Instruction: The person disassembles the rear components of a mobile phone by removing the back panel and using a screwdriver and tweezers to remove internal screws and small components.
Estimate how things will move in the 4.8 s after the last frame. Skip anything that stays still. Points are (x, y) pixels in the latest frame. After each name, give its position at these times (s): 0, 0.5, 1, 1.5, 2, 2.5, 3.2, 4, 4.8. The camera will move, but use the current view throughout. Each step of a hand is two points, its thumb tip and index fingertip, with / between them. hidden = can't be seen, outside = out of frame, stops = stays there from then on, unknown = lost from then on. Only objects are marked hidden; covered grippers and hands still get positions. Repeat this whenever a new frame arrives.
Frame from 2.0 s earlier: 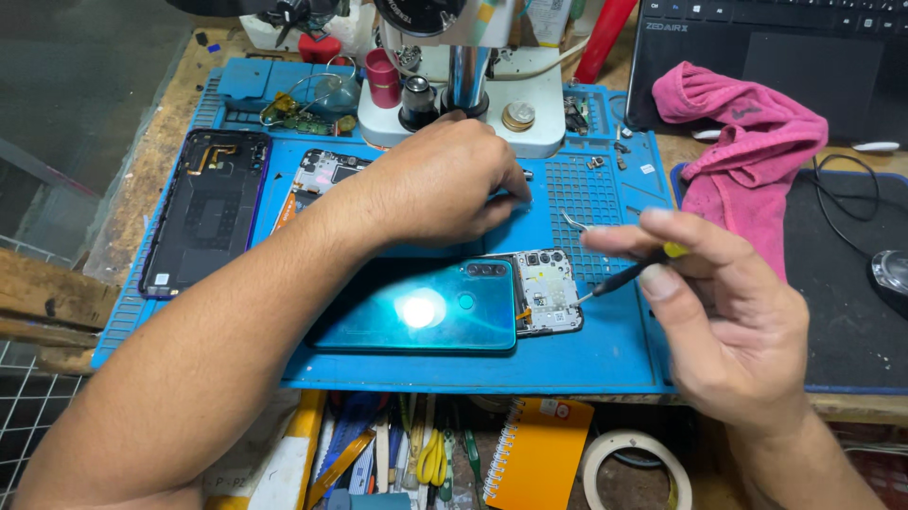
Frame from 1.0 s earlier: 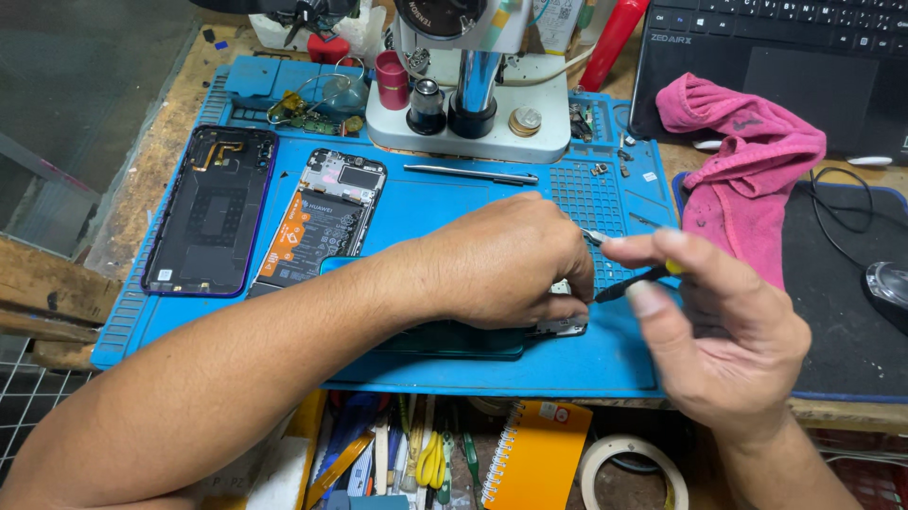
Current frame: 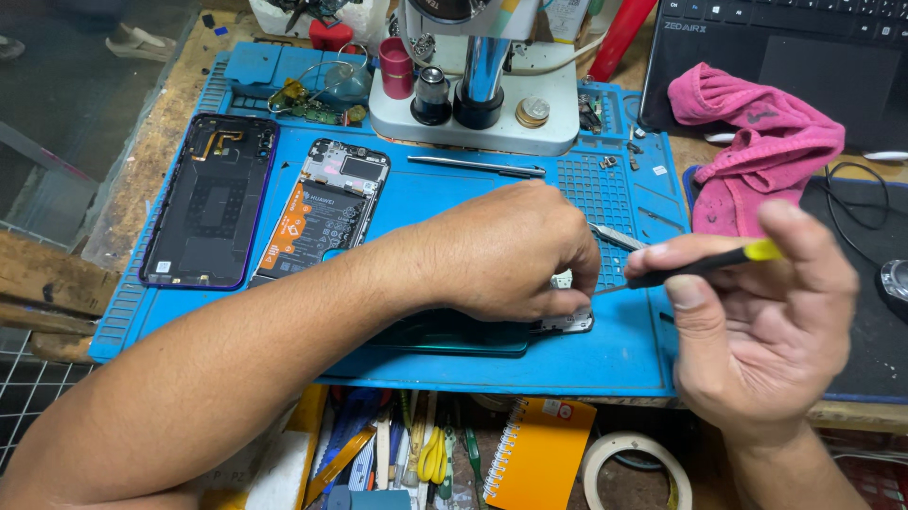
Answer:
black screwdriver with yellow cap: (687, 269) (643, 296) (637, 301) (648, 303) (642, 304) (647, 308) (681, 296) (643, 300) (733, 285)
teal phone back cover: (428, 333) (428, 333) (428, 333) (428, 333) (428, 333) (428, 333) (428, 333) (428, 333) (454, 302)
opened phone body with exposed mainboard: (548, 324) (548, 324) (548, 324) (548, 324) (548, 324) (548, 324) (548, 324) (548, 324) (528, 292)
left hand: (578, 314)/(579, 299) (505, 188)/(510, 176) (516, 209)/(523, 197) (573, 323)/(570, 280) (586, 344)/(590, 325) (588, 341)/(596, 325) (585, 339)/(583, 320) (505, 193)/(517, 187) (461, 358)/(478, 240)
right hand: (674, 283)/(766, 218) (640, 299)/(679, 243) (640, 325)/(674, 262) (651, 313)/(688, 257) (648, 321)/(685, 268) (649, 321)/(690, 266) (684, 305)/(763, 243) (647, 310)/(694, 249) (710, 287)/(796, 253)

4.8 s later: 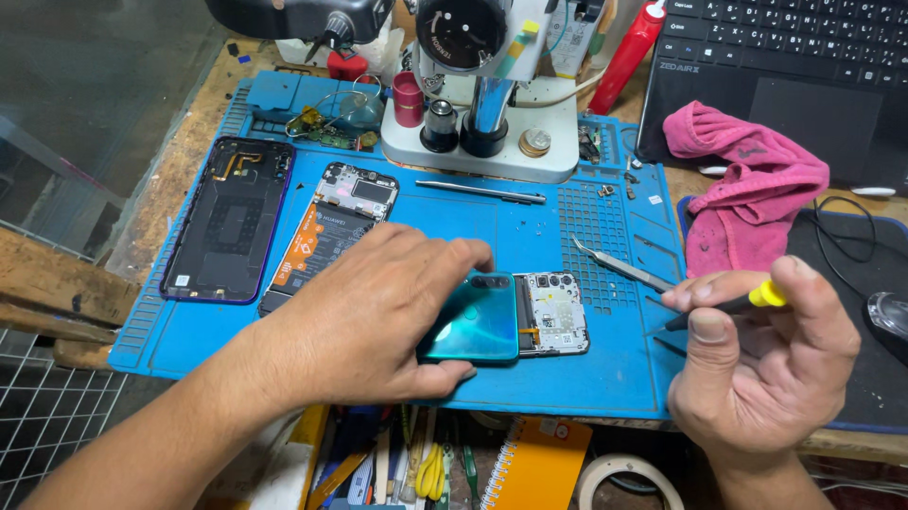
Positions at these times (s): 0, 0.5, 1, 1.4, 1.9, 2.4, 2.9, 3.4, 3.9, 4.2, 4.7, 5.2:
black screwdriver with yellow cap: (721, 310) (717, 307) (702, 299) (673, 311) (608, 332) (615, 321) stops
teal phone back cover: (454, 320) (465, 322) (425, 299) (418, 293) (410, 295) stops
opened phone body with exposed mainboard: (525, 313) (524, 313) (496, 296) (487, 290) (475, 291) (473, 295) (469, 296) stops
silver mainboard cover plate: (558, 312) (558, 312) (558, 312) (558, 312) (558, 312) (558, 312) (558, 312) (558, 312) (558, 312) (558, 312) (464, 278) hidden
left hand: (460, 375)/(479, 263) (448, 367)/(453, 294) (421, 345)/(413, 266) (415, 343)/(403, 260) (410, 340)/(404, 253) (403, 348)/(407, 256) (396, 344)/(403, 248) (395, 347)/(401, 248) (398, 345)/(395, 257) (395, 349)/(385, 269) stops
right hand: (699, 312)/(778, 282) (710, 309)/(797, 281) (689, 303)/(762, 284) (641, 315)/(704, 290) (580, 328)/(582, 307) (564, 403)/(567, 302) (527, 389)/(490, 268) (514, 390)/(484, 285) (495, 374)/(501, 284) (511, 389)/(514, 284) (499, 423)/(485, 333) (491, 432)/(491, 331)

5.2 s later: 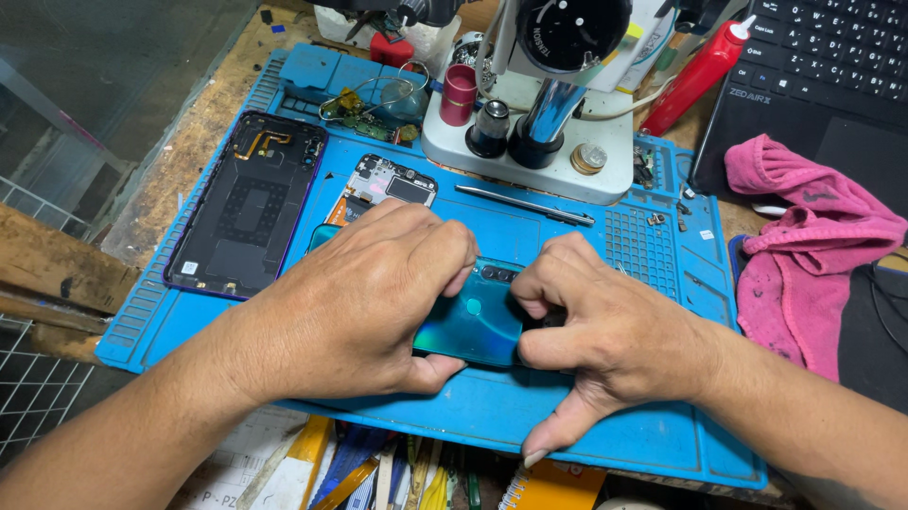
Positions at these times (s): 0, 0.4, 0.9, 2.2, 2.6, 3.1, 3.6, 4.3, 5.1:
black screwdriver with yellow cap: (696, 370) (696, 370) (696, 370) (696, 370) (696, 370) (654, 340) (699, 280) (651, 299) (657, 309)
teal phone back cover: (463, 316) (462, 316) (468, 316) (473, 318) (477, 320) (477, 321) (480, 361) stops
opened phone body with exposed mainboard: (531, 323) hidden hidden (549, 321) (549, 319) (549, 321) (562, 362) stops
curved metal tweezers: hidden hidden hidden (654, 297) (668, 305) (645, 258) stops
left hand: (453, 371)/(450, 285) (454, 374)/(451, 288) (457, 373)/(454, 291) (457, 375)/(459, 297) (457, 373)/(455, 302) (463, 377)/(461, 303) (488, 413)/(473, 329) (485, 422)/(474, 328) (487, 421)/(509, 304)
right hand: (544, 473)/(555, 363) (532, 456)/(553, 367) (532, 448)/(557, 365) (650, 308)/(653, 286) (670, 324)/(663, 300) (656, 371)/(660, 344) (663, 322)/(746, 214) (633, 329)/(667, 251) (658, 322)/(661, 276)

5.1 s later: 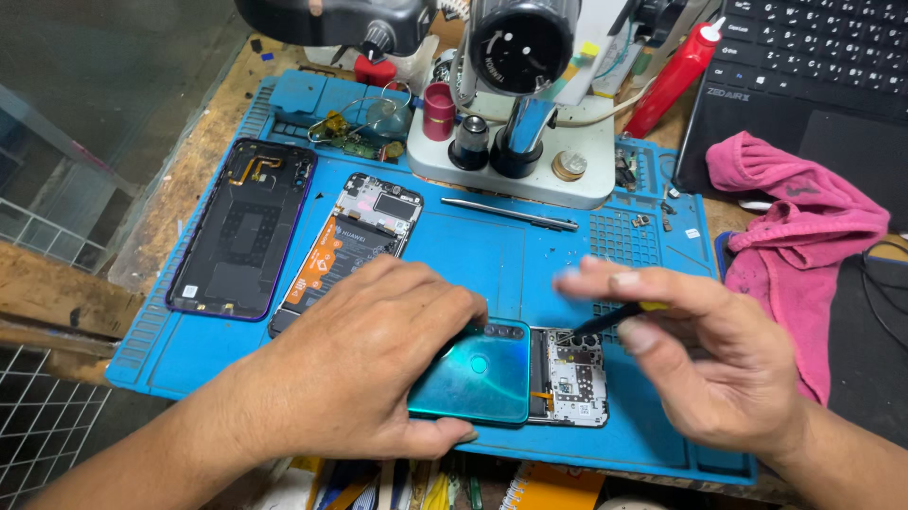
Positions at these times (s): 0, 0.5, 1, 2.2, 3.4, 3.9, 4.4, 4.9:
black screwdriver with yellow cap: (610, 319) (602, 314) (604, 323) (605, 323) (656, 257) stops
teal phone back cover: (457, 371) (418, 373) (418, 373) (418, 373) (418, 373) (513, 400) (515, 396) (511, 390)
left hand: (461, 435)/(477, 319) (535, 337)/(556, 296) (551, 359)/(564, 338) (572, 368)/(565, 339) (537, 341)/(532, 277) (506, 457)/(477, 354) (506, 443)/(475, 360) (503, 444)/(465, 341)
right hand: (627, 329)/(624, 284) (620, 327)/(629, 269) (621, 344)/(637, 288) (622, 338)/(641, 280) (605, 386)/(593, 281) (603, 497)/(551, 358) (577, 485)/(532, 366) (579, 454)/(596, 354)

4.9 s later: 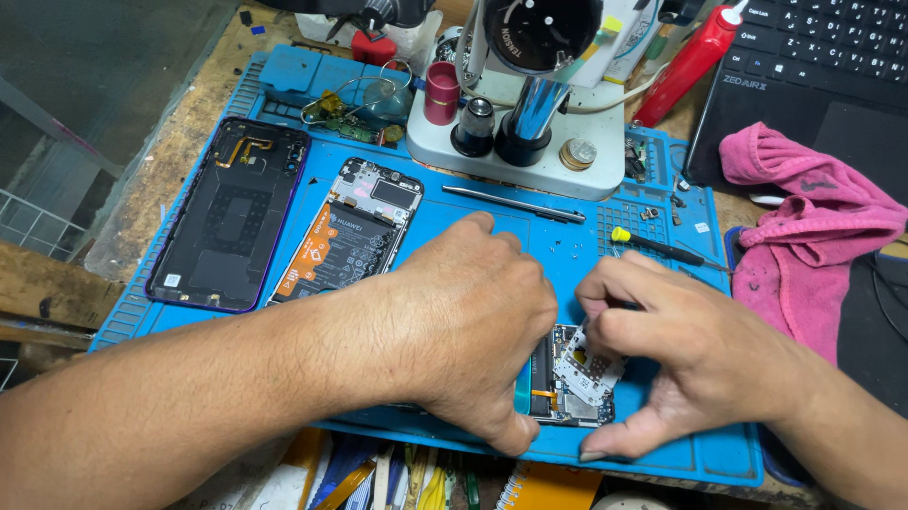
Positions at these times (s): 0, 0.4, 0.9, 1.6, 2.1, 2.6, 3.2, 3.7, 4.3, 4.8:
teal phone back cover: (522, 390) (520, 384) (522, 390) (530, 377) (432, 344) (432, 344) (432, 344) (524, 369) stops
silver mainboard cover plate: (587, 368) (591, 362) (593, 359) (636, 242) (643, 232) stops
curved metal tweezers: (625, 260) (625, 260) (625, 260) (625, 260) (625, 260) (625, 260) (714, 250) (654, 363) (643, 364) (644, 364)
left hand: (514, 446)/(474, 337) (513, 440)/(486, 319) (519, 439)/(516, 318) (533, 421)/(512, 308) (511, 194)/(486, 172) (509, 213)/(488, 187) (525, 274)/(498, 220) (516, 428)/(525, 308) stops
right hand: (591, 456)/(612, 354) (595, 429)/(619, 332) (600, 411)/(614, 325) (659, 231)/(672, 189) (747, 168)/(759, 163) (676, 318)/(694, 282) (736, 266)/(730, 250) (671, 380)/(647, 359) (662, 378)/(640, 358) (659, 383)/(638, 360)

